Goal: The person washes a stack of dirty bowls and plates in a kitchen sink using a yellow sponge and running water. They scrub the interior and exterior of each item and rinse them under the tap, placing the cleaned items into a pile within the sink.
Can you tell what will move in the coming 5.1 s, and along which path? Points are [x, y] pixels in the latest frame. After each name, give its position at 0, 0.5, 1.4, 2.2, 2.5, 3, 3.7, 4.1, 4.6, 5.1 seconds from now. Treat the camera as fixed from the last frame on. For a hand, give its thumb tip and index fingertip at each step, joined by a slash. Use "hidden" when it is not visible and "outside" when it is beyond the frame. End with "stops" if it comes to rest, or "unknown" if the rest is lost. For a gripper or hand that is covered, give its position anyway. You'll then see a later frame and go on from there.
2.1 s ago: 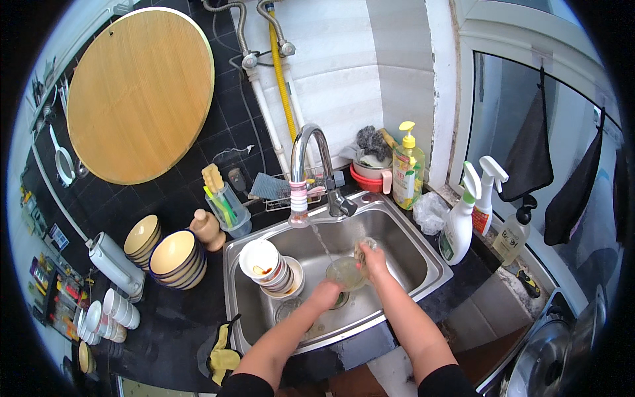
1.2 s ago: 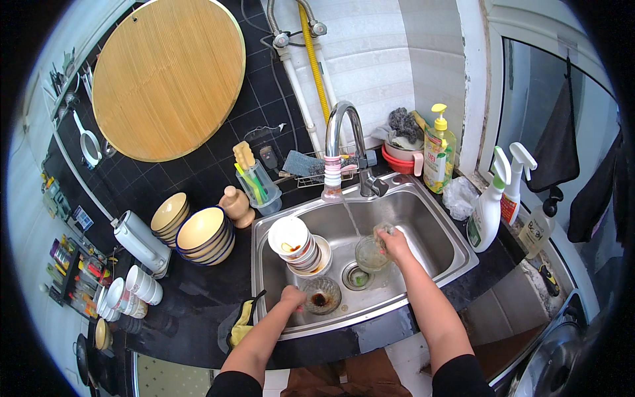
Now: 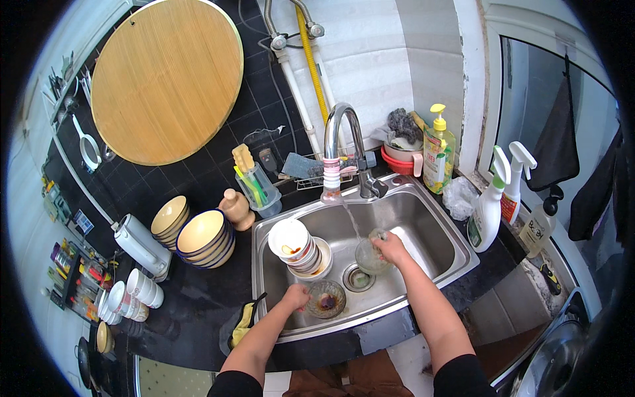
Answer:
clear glass bowl: [325, 299] [327, 295] [332, 287] [342, 282] [341, 279] [331, 285] [339, 277] stops
grayish dish sponge: [378, 237] [367, 259] [334, 294] [356, 269] [351, 268] [326, 282] [341, 271] [353, 265] hidden hidden
left hand: [313, 297]/[305, 300] [310, 294]/[309, 297] [326, 290]/[329, 296] [338, 291]/[331, 289] [335, 281]/[331, 285] [326, 271]/[339, 281] [334, 273]/[331, 265] [331, 265]/[338, 266] [325, 261]/[334, 260] [341, 278]/[345, 266]
right hand: [373, 240]/[375, 238] [361, 271]/[366, 266] [338, 304]/[341, 297] [352, 268]/[355, 268] [348, 271]/[351, 270] [325, 292]/[325, 281] [350, 273]/[350, 267] [351, 265]/[358, 265] [335, 270]/[334, 267] [341, 263]/[336, 258]

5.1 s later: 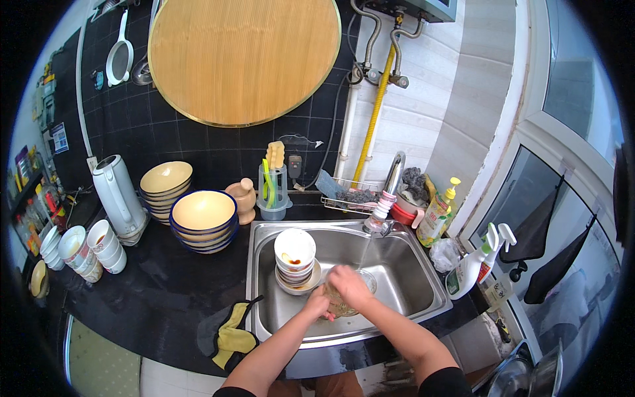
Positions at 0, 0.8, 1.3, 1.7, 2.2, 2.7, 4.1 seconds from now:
clear glass bowl: [340, 296] [339, 289] [336, 295] [346, 288] [335, 288] [337, 282] [356, 282]
left hand: [331, 298]/[335, 288] [322, 278]/[327, 279] [323, 275]/[337, 293] [339, 297]/[341, 294] [335, 296]/[334, 291] [340, 298]/[343, 294] [310, 306]/[300, 308]
right hand: [339, 284]/[336, 278] [337, 296]/[341, 287] [329, 290]/[335, 290] [363, 270]/[360, 273] [335, 288]/[329, 280] [354, 273]/[336, 281] [372, 270]/[367, 270]

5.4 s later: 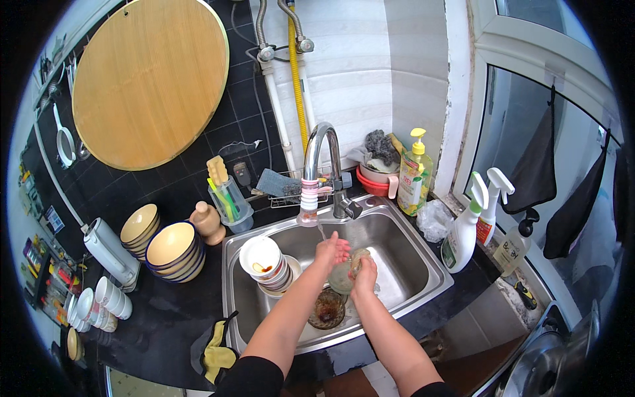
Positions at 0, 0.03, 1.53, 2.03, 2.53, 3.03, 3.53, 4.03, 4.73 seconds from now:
clear glass bowl: [325, 308] [325, 308] [325, 308] [321, 313] [307, 290] [292, 301] [292, 299] [291, 301] [295, 295]
grayish dish sponge: [357, 261] [358, 261] [346, 263] [345, 264] [326, 277] hidden hidden hidden hidden
left hand: [336, 232]/[347, 243] [333, 230]/[345, 241] [311, 299]/[311, 295] [317, 301]/[318, 297] [292, 290]/[290, 290] [292, 281]/[304, 280] [296, 278]/[308, 277] stops
right hand: [364, 256]/[363, 254] [364, 256]/[364, 254] [352, 257]/[348, 257] [350, 258]/[347, 258] [325, 280]/[327, 267] [309, 293]/[299, 274] [317, 288]/[308, 281] [310, 285]/[307, 282] [310, 312]/[314, 296]

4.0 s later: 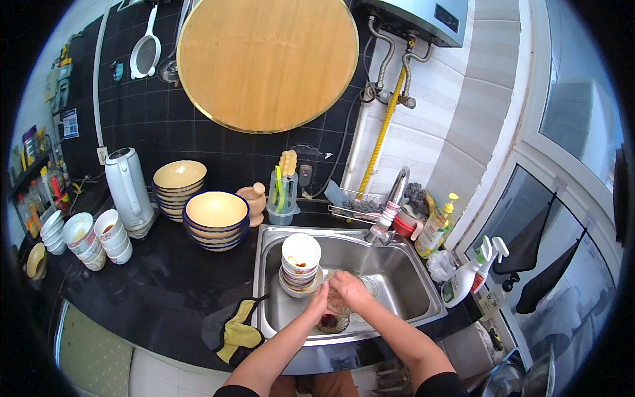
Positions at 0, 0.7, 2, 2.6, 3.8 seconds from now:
clear glass bowl: [339, 295] [338, 291] [349, 289] [341, 286] [363, 287]
grayish dish sponge: hidden hidden [350, 273] hidden [376, 280]
left hand: [325, 281]/[332, 283] [317, 279]/[327, 284] [344, 300]/[349, 296] [339, 307]/[344, 302] [310, 320]/[308, 324]
right hand: [339, 288]/[337, 286] [330, 313]/[337, 300] [361, 264]/[350, 267] [353, 284]/[342, 284] [374, 282]/[380, 283]

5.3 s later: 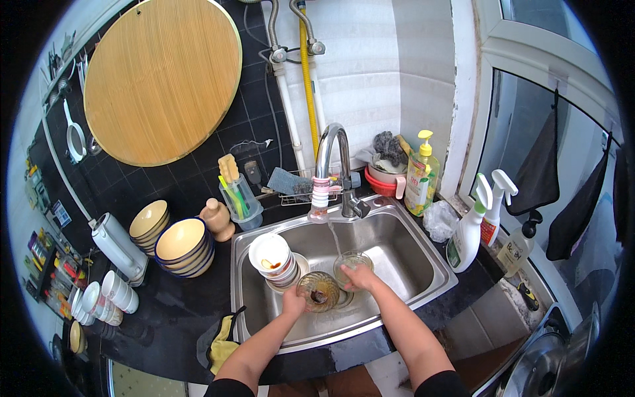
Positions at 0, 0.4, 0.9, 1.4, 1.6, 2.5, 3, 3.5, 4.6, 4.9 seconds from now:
clear glass bowl with sauce stain: [317, 292] [334, 268] [346, 246] [324, 284] [320, 301] [319, 302] [316, 300] [320, 304] [331, 307] [332, 310]
grayish dish sponge: [349, 264] [355, 254] [366, 243] hidden hidden [339, 296] [336, 305] [331, 298] [340, 308] [337, 320]
left hand: [303, 294]/[305, 286] [315, 268]/[315, 256] [322, 248]/[325, 232] [306, 284]/[306, 275] [310, 301]/[312, 297] [312, 308]/[309, 301] [323, 316]/[322, 316] [320, 305]/[318, 299] [329, 314]/[324, 322] [328, 315]/[325, 323]
right hand: [341, 268]/[346, 271] [351, 269]/[351, 256] [359, 252]/[363, 237] [339, 279]/[340, 270] [334, 294]/[337, 295] [341, 309]/[339, 296] [338, 313]/[340, 305] [326, 307]/[331, 300] [346, 315]/[347, 308] [341, 319]/[338, 318]

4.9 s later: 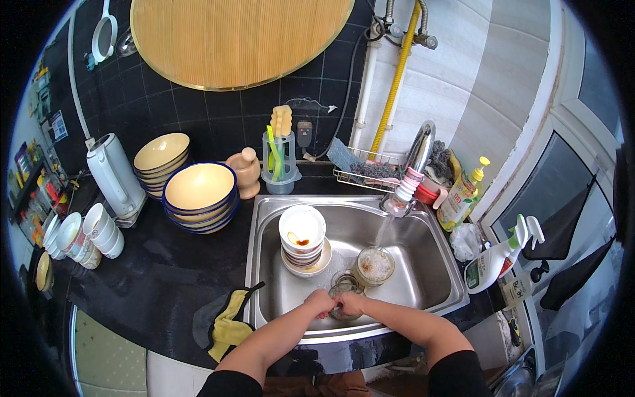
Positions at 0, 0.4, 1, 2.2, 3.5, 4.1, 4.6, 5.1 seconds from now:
clear glass bowl with sauce stain: [344, 301] [339, 299] [338, 297] [347, 273] [375, 262] stops
grayish dish sponge: [337, 310] [339, 298] [342, 278] hidden [400, 258] [380, 267] [376, 270] [387, 264]
white bowl with sauce stain: [302, 226] [302, 226] [302, 226] [302, 226] [302, 226] [302, 226] [296, 224] [338, 235]
left hand: [333, 304]/[327, 311] [327, 304]/[324, 307] [328, 307]/[324, 304] [341, 280]/[348, 279] [360, 264]/[358, 266] [289, 225]/[275, 214] [279, 221]/[276, 219] [322, 231]/[324, 236]
right hand: [343, 311]/[339, 308] [342, 312]/[337, 309] [346, 284]/[347, 274] [361, 236]/[339, 245] [407, 250]/[404, 249] [381, 260]/[378, 255] [375, 263]/[372, 258] [390, 253]/[387, 252]

